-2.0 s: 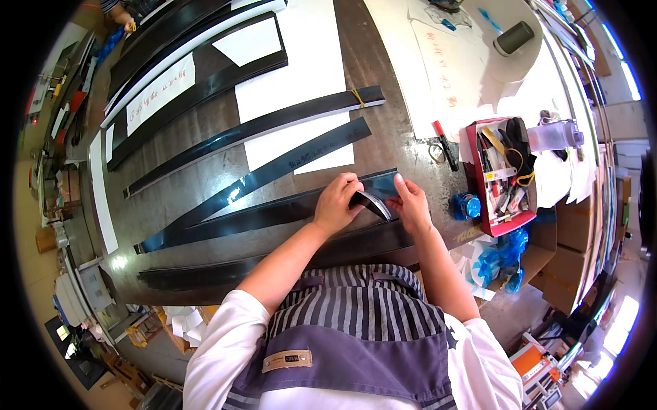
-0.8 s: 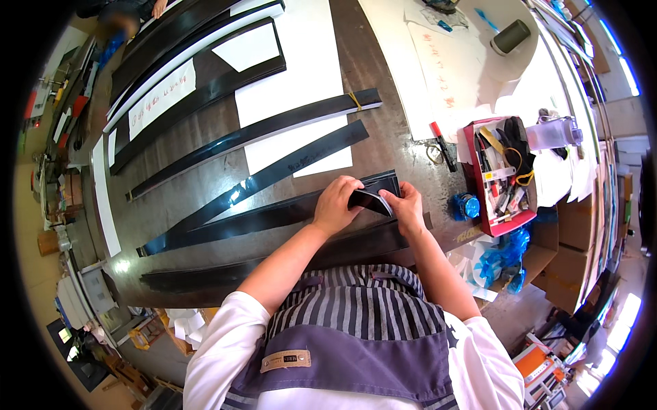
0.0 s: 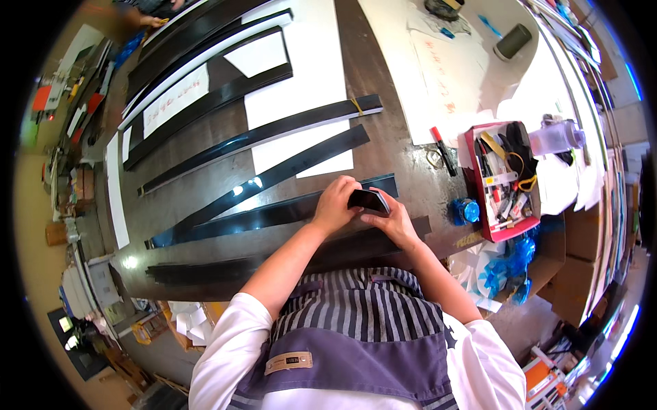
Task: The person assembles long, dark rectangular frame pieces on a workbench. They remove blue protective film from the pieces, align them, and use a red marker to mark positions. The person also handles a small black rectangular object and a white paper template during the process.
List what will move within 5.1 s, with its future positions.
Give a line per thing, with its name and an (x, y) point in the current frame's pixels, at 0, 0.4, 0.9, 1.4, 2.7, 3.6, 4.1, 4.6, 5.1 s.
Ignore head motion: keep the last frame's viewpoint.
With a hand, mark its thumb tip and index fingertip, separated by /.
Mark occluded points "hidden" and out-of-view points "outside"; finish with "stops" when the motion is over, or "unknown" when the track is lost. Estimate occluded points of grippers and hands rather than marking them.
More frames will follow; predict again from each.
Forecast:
bunch of long glossy black strips: (267, 215) (247, 219) (243, 216) (250, 224) (295, 232) (298, 233) (261, 240) stops
left hand: (360, 207)/(360, 189) (318, 184)/(305, 165) (171, 254)/(158, 240) (169, 237)/(169, 231) (219, 252)/(223, 240) (308, 235)/(319, 212) (322, 225)/(330, 210) (364, 206)/(370, 175) (363, 206)/(362, 171)
right hand: (369, 213)/(373, 195) (388, 185)/(384, 179) (388, 181)/(391, 176) (398, 195)/(404, 189) (436, 198)/(437, 196) (432, 210)/(449, 208) (398, 194)/(405, 185) (395, 194)/(399, 192) (405, 187)/(405, 183)

